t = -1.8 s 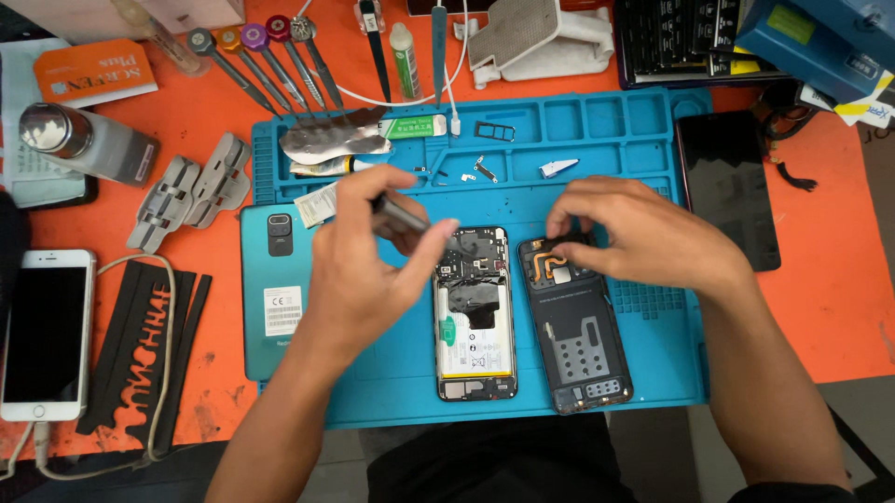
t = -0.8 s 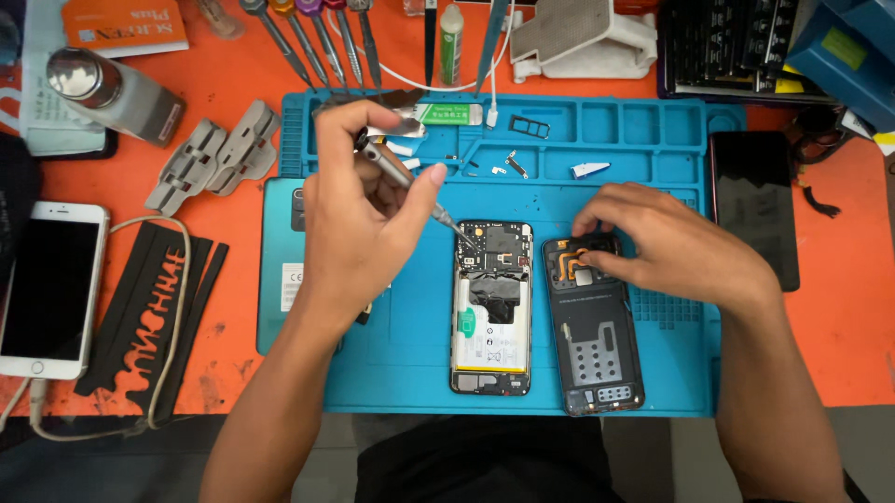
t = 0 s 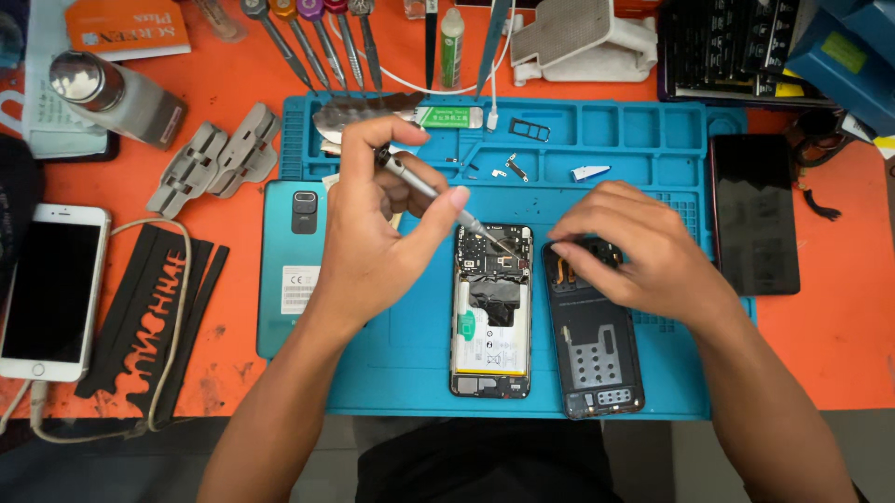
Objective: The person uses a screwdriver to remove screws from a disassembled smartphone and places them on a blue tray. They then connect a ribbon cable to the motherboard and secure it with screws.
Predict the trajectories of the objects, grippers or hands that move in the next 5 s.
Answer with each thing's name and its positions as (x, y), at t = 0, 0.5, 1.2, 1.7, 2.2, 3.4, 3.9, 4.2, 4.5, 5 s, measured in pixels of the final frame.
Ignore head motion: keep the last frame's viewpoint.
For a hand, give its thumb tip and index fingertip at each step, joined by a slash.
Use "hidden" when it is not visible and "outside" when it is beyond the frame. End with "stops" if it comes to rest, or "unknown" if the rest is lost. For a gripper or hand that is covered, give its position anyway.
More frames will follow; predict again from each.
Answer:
silver precision screwdriver: (445, 204) (421, 184) (417, 178) (403, 174) (407, 175) (434, 186) (431, 184) (432, 185) (434, 184) (419, 195)
small metal shield plate: hidden (491, 205) (482, 196) (474, 197) (475, 197) (492, 212) (490, 211) (489, 211) (490, 209) (481, 206)
tiny silver connector piece: (498, 173) (498, 173) (498, 173) hidden hidden (527, 261) (538, 264) (545, 267) hidden hidden
left hand: (462, 192)/(421, 147) (437, 181)/(400, 140) (432, 182)/(399, 140) (427, 179)/(393, 134) (427, 177)/(397, 134) (452, 191)/(430, 142) (450, 192)/(430, 145) (451, 193)/(429, 145) (450, 189)/(424, 141) (431, 196)/(410, 196)
right hand: (553, 245)/(556, 242) (599, 190)/(592, 183) (540, 205)/(539, 197) (496, 173)/(497, 172) (502, 169)/(503, 176) (541, 263)/(525, 256) (548, 267)/(540, 260) (543, 274)/(541, 263) (546, 256)/(547, 256) (613, 231)/(589, 229)

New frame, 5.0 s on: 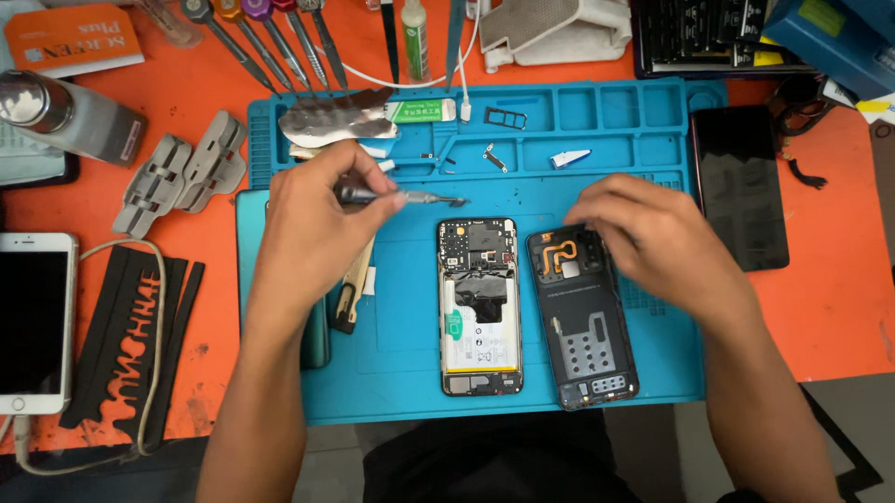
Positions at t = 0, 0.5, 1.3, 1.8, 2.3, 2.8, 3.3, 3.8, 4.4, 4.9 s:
silver precision screwdriver: (392, 197) (402, 222) (395, 226) stops
black phone back frame with orange ribbon cable: (583, 319) (583, 319) (575, 326) (584, 354) (576, 342) (577, 343) (575, 344) (573, 323) (568, 321) (564, 322)
left hand: (404, 196)/(381, 199) (412, 222)/(401, 187) (540, 285)/(536, 262) (526, 305)/(539, 295) (512, 274)/(529, 276) (510, 269)/(524, 273) (495, 266)/(513, 265) (504, 261)/(514, 270) (520, 261)/(514, 245) (509, 255)/(508, 240)
right hand: (595, 218)/(570, 217) (596, 220)/(579, 208) (586, 230)/(584, 205) (608, 281)/(604, 266) (611, 226)/(596, 212) (583, 223)/(590, 224) (611, 230)/(588, 231) (583, 231)/(585, 234) (537, 253)/(540, 242) (525, 248)/(528, 252)

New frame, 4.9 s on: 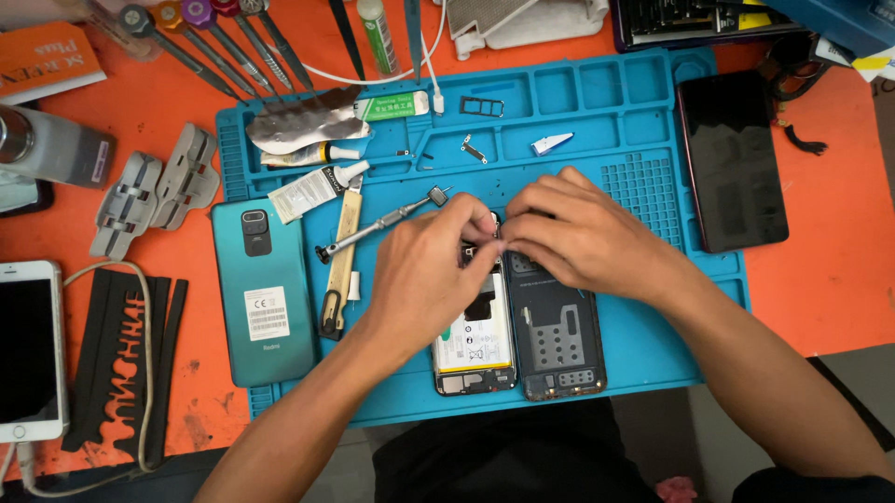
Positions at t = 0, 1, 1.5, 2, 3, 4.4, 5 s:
left hand: (492, 248)/(490, 233) (458, 259)/(482, 261) (470, 250)/(481, 244) (488, 254)/(491, 251) (469, 245)/(467, 241) (509, 252)/(511, 257) (489, 246)/(493, 251)
right hand: (510, 240)/(513, 244) (506, 244)/(513, 245) (508, 246)/(514, 247) (517, 244)/(513, 247) (550, 235)/(535, 219) (532, 239)/(545, 231) (522, 231)/(509, 230)

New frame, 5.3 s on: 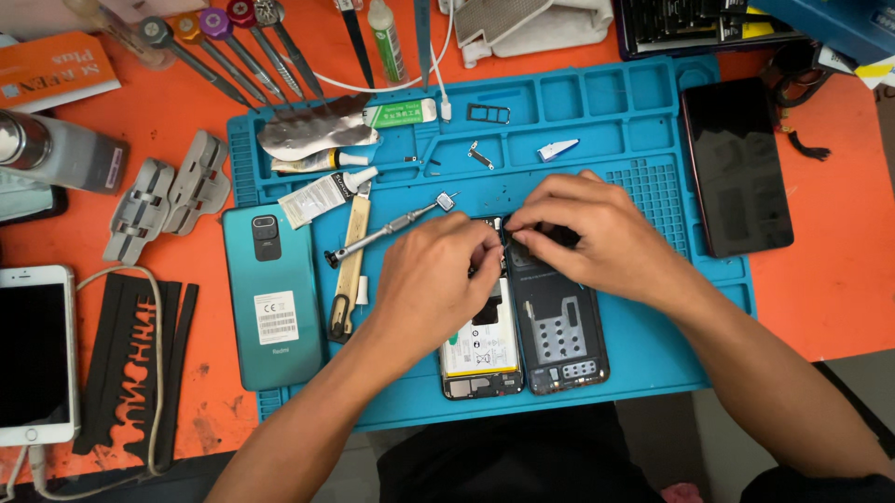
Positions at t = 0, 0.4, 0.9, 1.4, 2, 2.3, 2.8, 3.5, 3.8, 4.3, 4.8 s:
left hand: (492, 250)/(494, 257) (490, 250)/(486, 258) (499, 251)/(491, 257) (497, 252)/(490, 260) (499, 250)/(497, 258) (502, 249)/(497, 254) (487, 248)/(491, 248) (506, 262)/(498, 266) (501, 257)/(491, 267) (510, 256)/(508, 242) (497, 247)/(515, 223)
right hand: (522, 232)/(510, 230) (516, 234)/(506, 230) (530, 239)/(528, 228) (555, 226)/(543, 218) (544, 231)/(539, 220) (537, 242)/(533, 238) (539, 239)/(529, 235) (539, 243)/(530, 236) (536, 242)/(524, 236) (532, 241)/(523, 237) (526, 244)/(519, 242)

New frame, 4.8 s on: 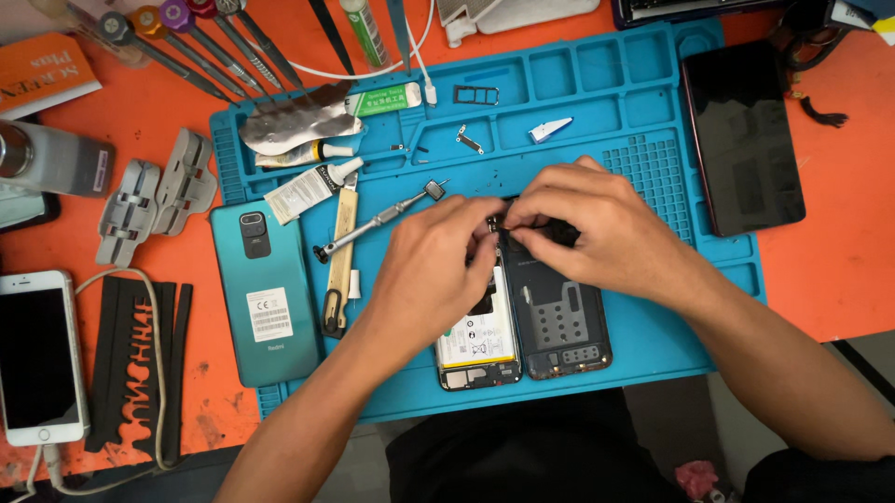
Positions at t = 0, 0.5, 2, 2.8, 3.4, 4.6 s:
left hand: (488, 235)/(506, 210) (481, 241)/(499, 226) (483, 239)/(491, 237) (483, 236)/(491, 240) (481, 234)/(488, 245) (481, 236)/(489, 237)
right hand: (518, 231)/(510, 230) (528, 216)/(502, 207) (506, 255)/(516, 256) (503, 267)/(505, 247) (502, 272)/(498, 246) (501, 265)/(504, 252)

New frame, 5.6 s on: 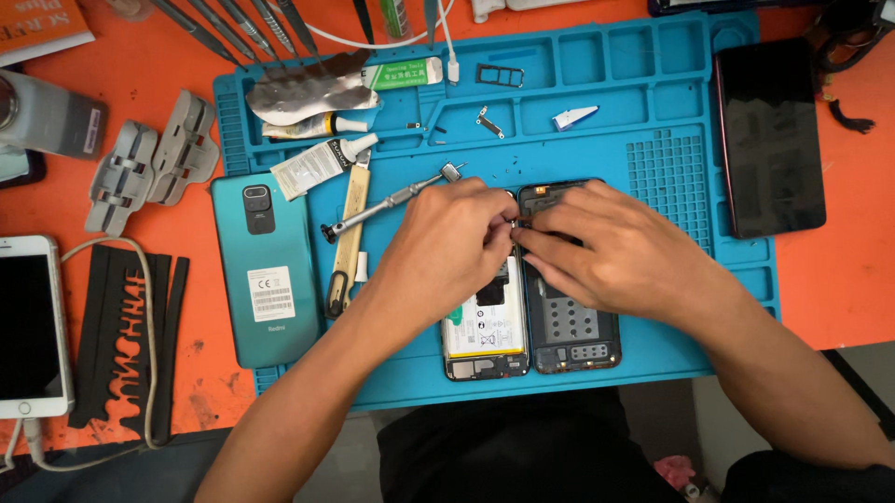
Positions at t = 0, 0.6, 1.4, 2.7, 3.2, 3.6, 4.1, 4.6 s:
left hand: (499, 225)/(503, 234) (497, 224)/(511, 218) (497, 220)/(514, 209) (496, 228)/(512, 223) stops
right hand: (528, 257)/(520, 233) (525, 249)/(536, 246) (526, 252)/(534, 244) (524, 248)/(527, 238) (522, 250)/(525, 239) (525, 249)/(534, 246) (528, 248)/(525, 233) (522, 249)/(521, 233)

